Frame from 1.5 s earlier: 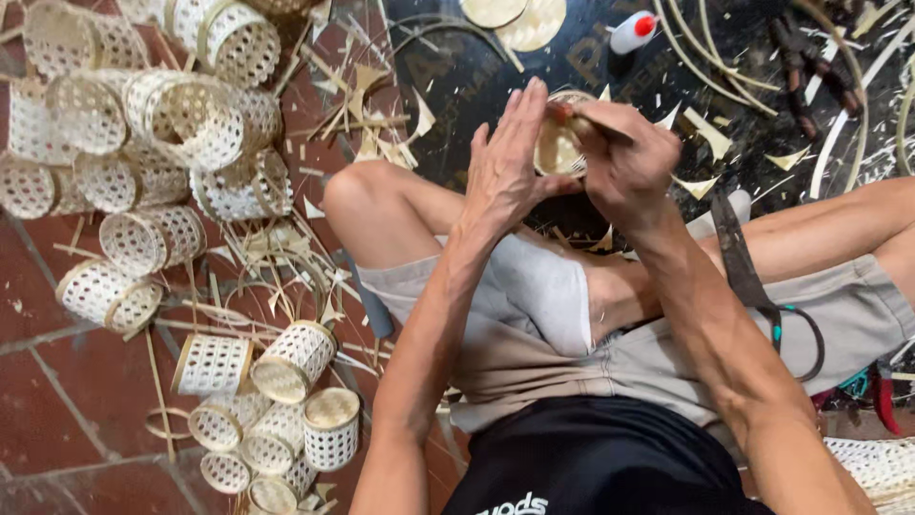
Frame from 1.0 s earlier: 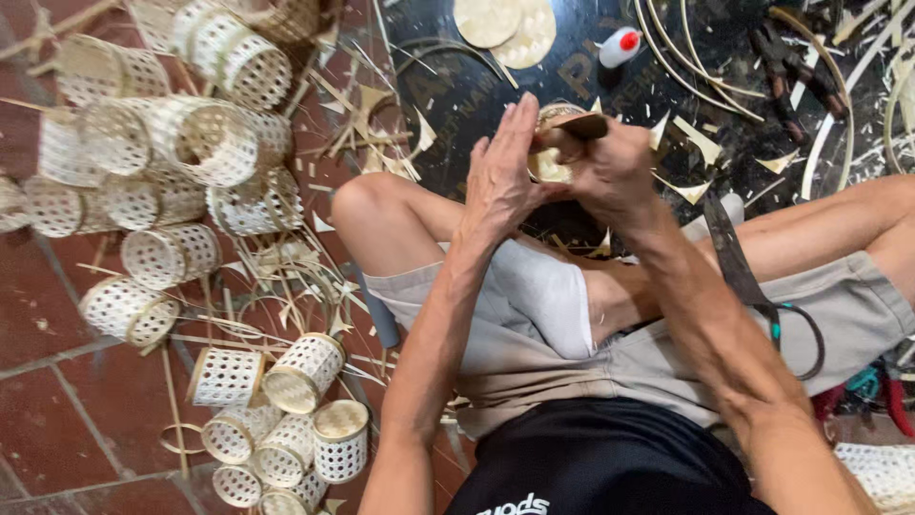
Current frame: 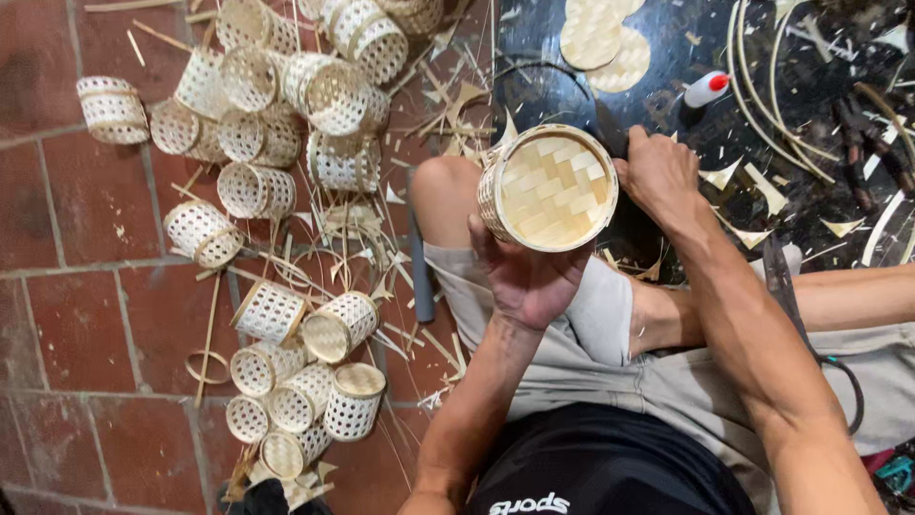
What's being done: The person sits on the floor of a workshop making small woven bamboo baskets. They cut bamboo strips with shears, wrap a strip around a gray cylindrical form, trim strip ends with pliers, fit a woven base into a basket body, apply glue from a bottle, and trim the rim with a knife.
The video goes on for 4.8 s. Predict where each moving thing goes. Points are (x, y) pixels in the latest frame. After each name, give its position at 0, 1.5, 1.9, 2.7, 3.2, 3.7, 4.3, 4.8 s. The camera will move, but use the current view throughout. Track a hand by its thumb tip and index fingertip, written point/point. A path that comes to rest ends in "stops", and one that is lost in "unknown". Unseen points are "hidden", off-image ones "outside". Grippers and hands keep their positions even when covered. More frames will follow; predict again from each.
small woven bamboo basket: (548, 187) (607, 307) (622, 319) (625, 315) (605, 304) (620, 358) (587, 349) (603, 261)
red-handled knife: (615, 139) (647, 198) stops
glue bottle with red cap: (705, 90) (676, 255) (677, 265) (724, 295) (739, 327) (740, 351) (733, 388) (709, 254)
left hand: (468, 221)/(539, 173) (524, 298)/(623, 311) (538, 306)/(637, 325) (560, 350)/(583, 284) (587, 373)/(542, 263) (553, 404)/(540, 374) (535, 407)/(532, 387) (623, 314)/(598, 236)
right hand: (612, 162)/(639, 145) (679, 280)/(690, 228) (673, 293)/(688, 245) (720, 312)/(745, 274) (738, 344)/(757, 306) (733, 381)/(759, 340) (732, 424)/(750, 383) (727, 279)/(705, 244)

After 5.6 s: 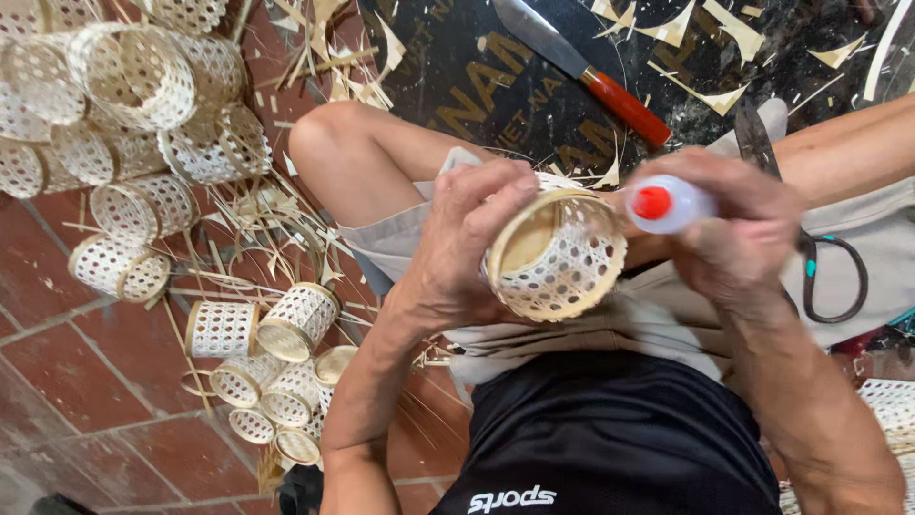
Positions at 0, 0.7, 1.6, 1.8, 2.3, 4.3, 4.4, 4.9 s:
small woven bamboo basket: (555, 249) (589, 276) (591, 281) (575, 268) (550, 280) (538, 109) (458, 87) (505, 80)
red-handled knife: (580, 69) (580, 69) (580, 69) (580, 69) (580, 69) (580, 69) (580, 69) (565, 3)
glue bottle with red cap: (666, 205) hidden hidden hidden hidden outside stops
left hand: (560, 285)/(528, 179) (596, 308)/(597, 256) (602, 376)/(607, 212) (587, 367)/(581, 194) (577, 390)/(562, 209) (566, 162)/(477, 64) (516, 141)/(397, 51) (497, 134)/outside
right hand: (694, 235)/(673, 176) (641, 339)/(615, 296) (643, 321)/(655, 294) (643, 297)/(645, 258) (602, 312)/(617, 284) outside outside (601, 39)/(613, 24)

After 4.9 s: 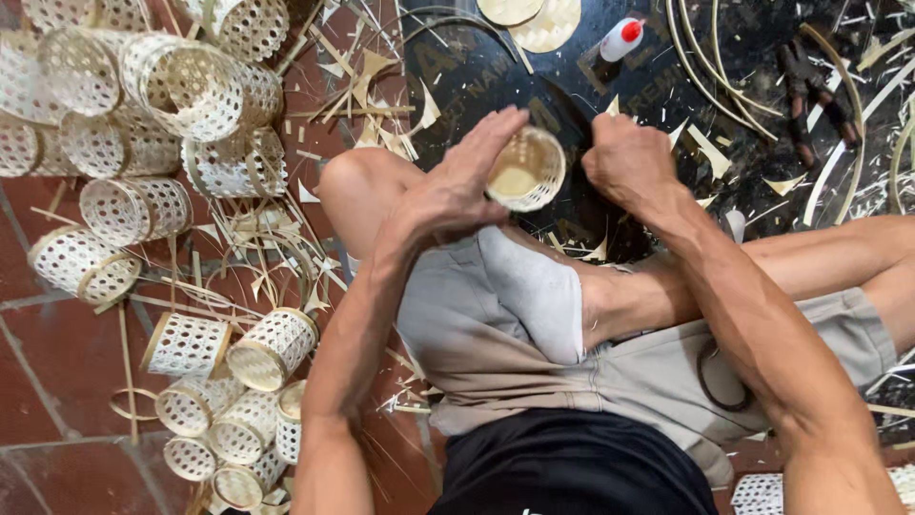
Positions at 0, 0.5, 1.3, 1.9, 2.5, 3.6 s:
small woven bamboo basket: (525, 169) (551, 159) (560, 166) (575, 170) (576, 173) (574, 154)
red-handled knife: (575, 114) (675, 171) (585, 203) (611, 181) (618, 183) (611, 154)
left hand: (509, 209)/(522, 99) (557, 217)/(520, 115) (557, 214)/(526, 120) (570, 212)/(548, 120) (579, 224)/(556, 122) (570, 204)/(561, 113)
right hand: (598, 146)/(609, 138) (657, 169)/(660, 158) (592, 202)/(577, 193) (594, 175)/(596, 167) (611, 187)/(622, 178) (595, 147)/(604, 143)

